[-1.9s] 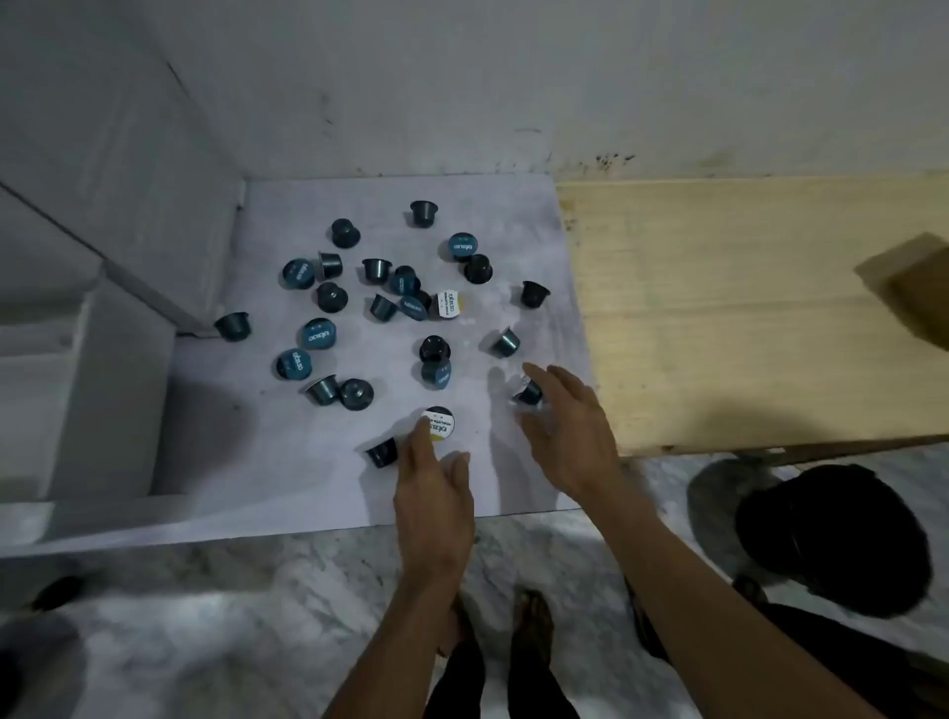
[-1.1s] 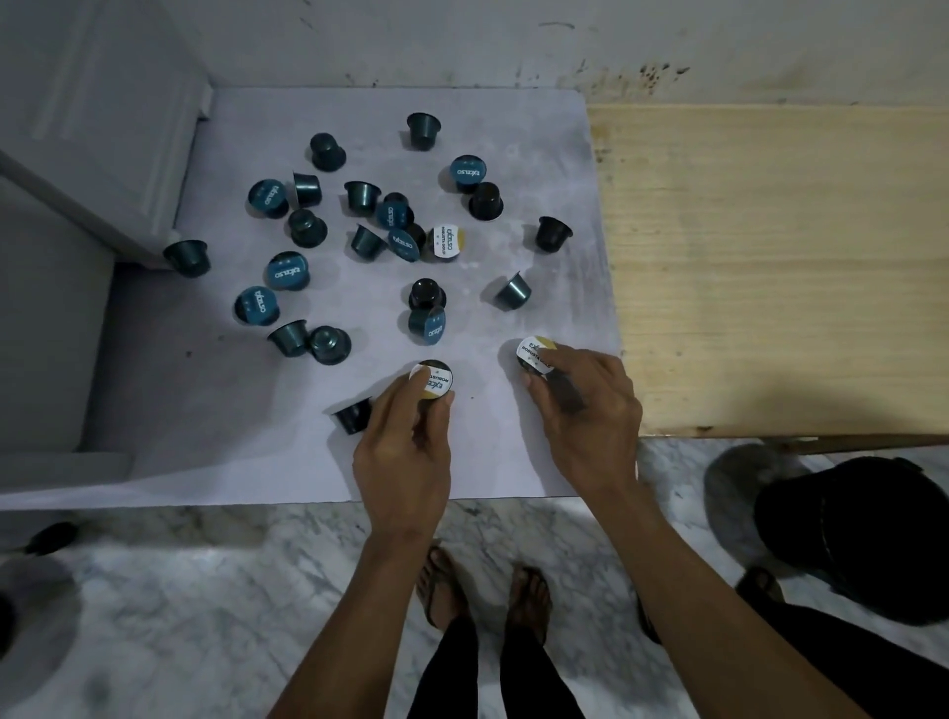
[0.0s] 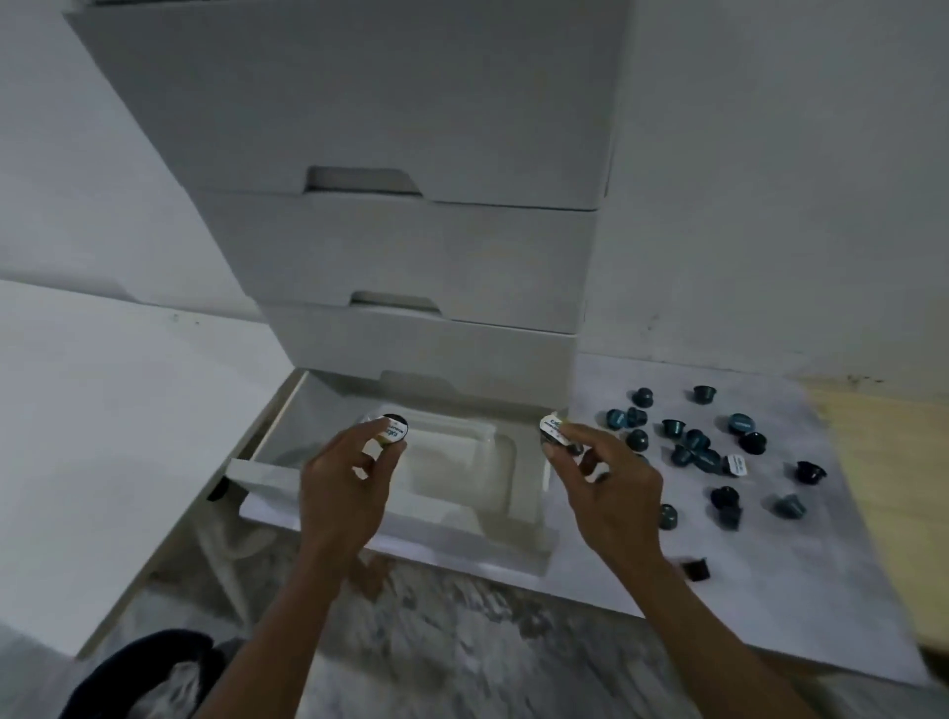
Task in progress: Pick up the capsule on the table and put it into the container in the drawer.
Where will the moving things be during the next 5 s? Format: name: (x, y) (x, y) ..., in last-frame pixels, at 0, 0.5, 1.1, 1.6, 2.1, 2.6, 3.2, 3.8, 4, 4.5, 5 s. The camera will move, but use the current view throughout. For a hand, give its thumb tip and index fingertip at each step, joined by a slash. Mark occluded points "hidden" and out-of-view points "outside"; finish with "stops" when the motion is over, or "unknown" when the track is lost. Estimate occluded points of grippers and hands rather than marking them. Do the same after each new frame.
white-lidded coffee capsule: (393, 428) (371, 428) (367, 471) (359, 481) stops
white-lidded coffee capsule: (556, 430) (437, 434) (391, 479) (395, 486) (377, 491) stops
blue-lidded coffee capsule: (694, 569) (694, 569) (694, 569) (694, 569) (694, 569) (694, 569) (694, 569) (694, 569) (694, 569) (698, 563) (702, 551)
left hand: (398, 443)/(393, 424) (369, 435)/(373, 420) (362, 471)/(369, 464) (354, 483)/(363, 470) (355, 472)/(353, 467) (381, 424)/(391, 406) (655, 496)/(652, 467) (657, 507)/(634, 486) (657, 500)/(634, 481) (657, 507)/(646, 494) (656, 519)/(643, 503)
right hand: (557, 447)/(565, 425) (432, 440)/(437, 428) (390, 484)/(392, 476) (392, 493)/(393, 480) (377, 493)/(376, 483) (407, 418)/(429, 401) (755, 519)/(778, 496) (709, 564)/(723, 535) (690, 566)/(703, 535) (691, 570)/(695, 553) (699, 564)/(710, 549)

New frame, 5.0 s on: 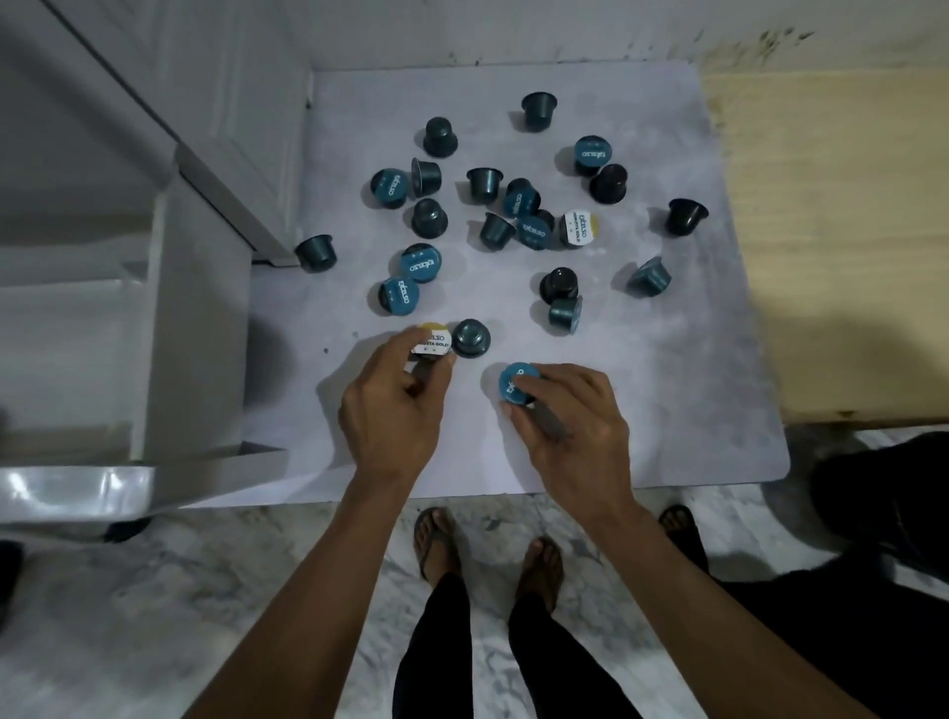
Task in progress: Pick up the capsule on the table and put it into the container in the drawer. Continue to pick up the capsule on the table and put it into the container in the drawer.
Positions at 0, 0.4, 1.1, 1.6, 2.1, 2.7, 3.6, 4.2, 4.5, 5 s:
white-lidded coffee capsule: (430, 342) (426, 351) outside outside outside outside stops
blue-lidded coffee capsule: (517, 383) (524, 356) outside outside (3, 399) (14, 425) stops
left hand: (446, 351)/(427, 329) (432, 365)/(419, 337) outside outside outside outside outside (386, 360)/(366, 326) (386, 316)/(370, 271) (411, 321)/(394, 285)
right hand: (514, 402)/(529, 376) (518, 383)/(538, 348) outside outside outside (11, 432)/(2, 419) outside (604, 303)/(595, 291) (469, 338)/(477, 286) (470, 339)/(468, 314)

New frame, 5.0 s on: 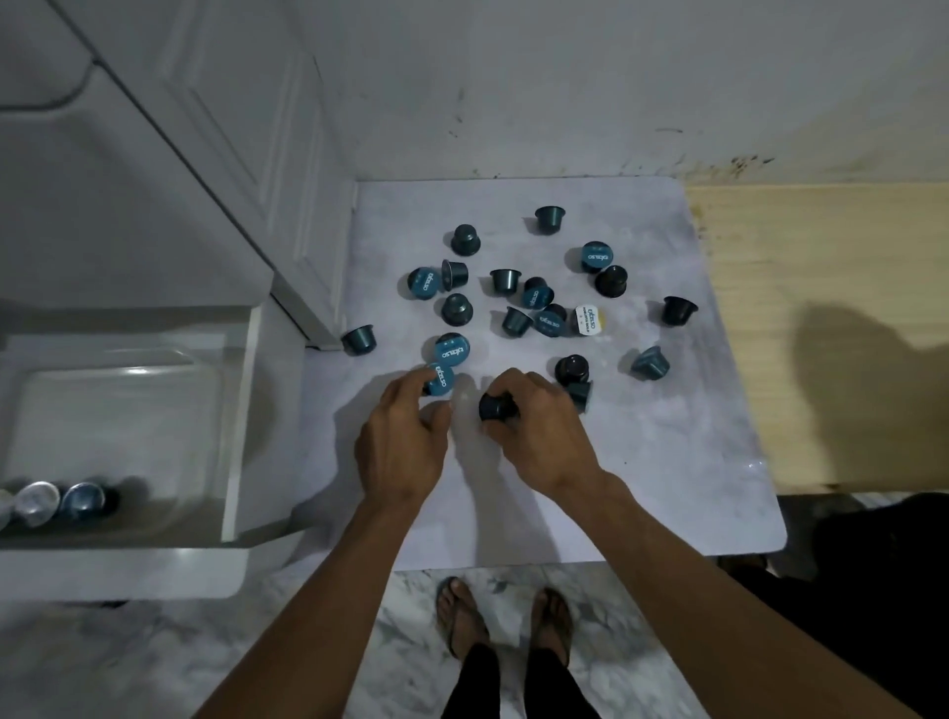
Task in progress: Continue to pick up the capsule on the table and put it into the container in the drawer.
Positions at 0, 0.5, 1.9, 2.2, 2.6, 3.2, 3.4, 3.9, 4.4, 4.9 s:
blue-lidded coffee capsule: (437, 379) (443, 383) outside (61, 451) (121, 453) (119, 471) (125, 483) (129, 500) stops
white-lidded coffee capsule: (497, 406) (510, 414) (0, 420) (116, 443) (148, 458) (156, 464) (161, 483) (161, 500) stops
left hand: (443, 403)/(429, 370) (453, 397)/(433, 379) outside (39, 473)/(40, 451) (99, 478)/(98, 452) (101, 475)/(96, 460) (106, 484)/(108, 464) (110, 497)/(119, 479) (32, 446)/(54, 409) (304, 372)/(295, 326)
right hand: (496, 419)/(494, 397) (506, 437)/(520, 412) outside (86, 462)/(103, 440) (122, 465)/(138, 452) (132, 455)/(144, 438) (139, 460)/(158, 461) (133, 479)/(152, 476) (50, 432)/(74, 392) (431, 409)/(450, 362)

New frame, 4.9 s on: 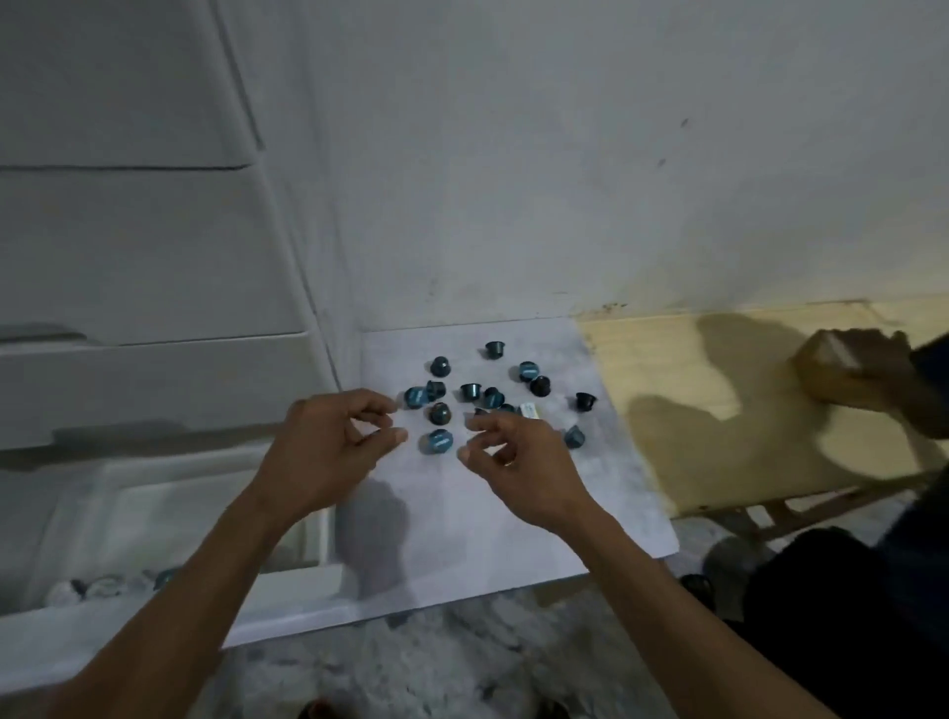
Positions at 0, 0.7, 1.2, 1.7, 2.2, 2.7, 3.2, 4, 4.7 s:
blue-lidded coffee capsule: (534, 463) (534, 463) (530, 464) (523, 466) (517, 464) (361, 511) outside (70, 539) (63, 553)
blue-lidded coffee capsule: (574, 436) (574, 436) (578, 439) (576, 449) (579, 444) (487, 468) (168, 528) (123, 523) (119, 540)
left hand: (404, 437)/(397, 416) (526, 484)/(535, 447) (527, 484)/(532, 461) (531, 475)/(516, 462) (525, 474)/(509, 461) (374, 526)/(348, 505) outside (75, 551)/(85, 531) (69, 551)/(68, 548)
right hand: (463, 449)/(468, 428) (600, 444)/(593, 417) (582, 442)/(577, 432) (578, 465)/(585, 446) (579, 457)/(588, 443) (486, 491)/(491, 467) (171, 555)/(187, 523) (124, 532)/(127, 513) (129, 551)/(122, 536)

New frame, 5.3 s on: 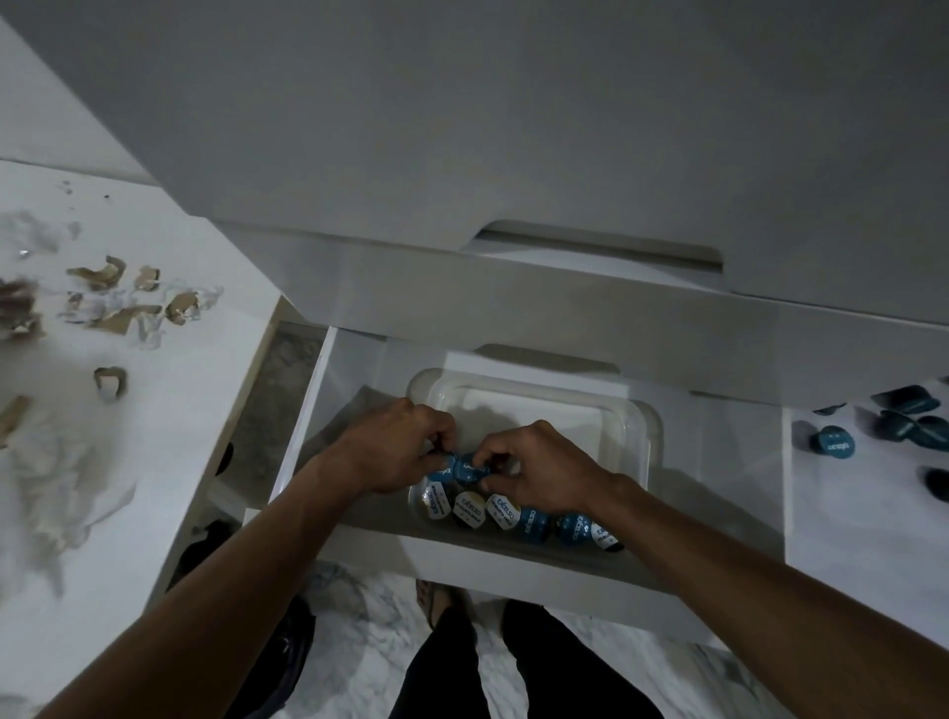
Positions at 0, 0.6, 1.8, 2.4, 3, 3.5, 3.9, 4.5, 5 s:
blue-lidded coffee capsule: (939, 483) (939, 483) (939, 483) (939, 483) (945, 481) outside (942, 491) outside (695, 712)
blue-lidded coffee capsule: outside outside outside outside outside outside outside outside (946, 685)
left hand: (446, 459)/(447, 450) (452, 449)/(443, 409) outside outside outside outside outside outside outside
right hand: (484, 482)/(471, 462) (501, 455)/(505, 406) outside outside outside outside outside outside outside

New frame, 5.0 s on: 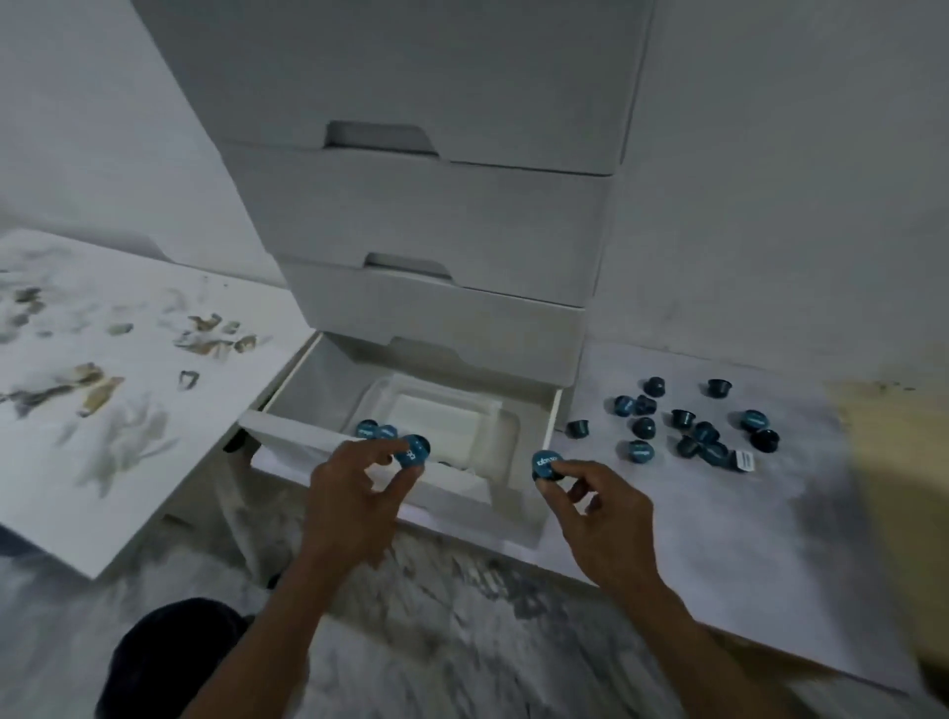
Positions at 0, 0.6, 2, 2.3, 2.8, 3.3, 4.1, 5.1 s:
blue-lidded coffee capsule: (412, 449) (382, 399) (409, 440) (408, 439) (406, 440) (406, 440) (406, 440) hidden
blue-lidded coffee capsule: (546, 465) (440, 411) (430, 445) (426, 446) (428, 447) (428, 447) (428, 447) hidden
left hand: (418, 473)/(405, 449) (377, 405)/(379, 392) (403, 433)/(408, 426) (403, 432)/(409, 423) (407, 401)/(409, 385) (576, 440)/(580, 421) (666, 464)/(650, 439) (655, 462)/(638, 447)
right hand: (545, 487)/(554, 470) (436, 420)/(442, 409) (431, 445)/(429, 437) (430, 443)/(429, 432) (436, 395)/(459, 381) (621, 481)/(653, 469) (784, 485)/(798, 472) (742, 482)/(754, 467)

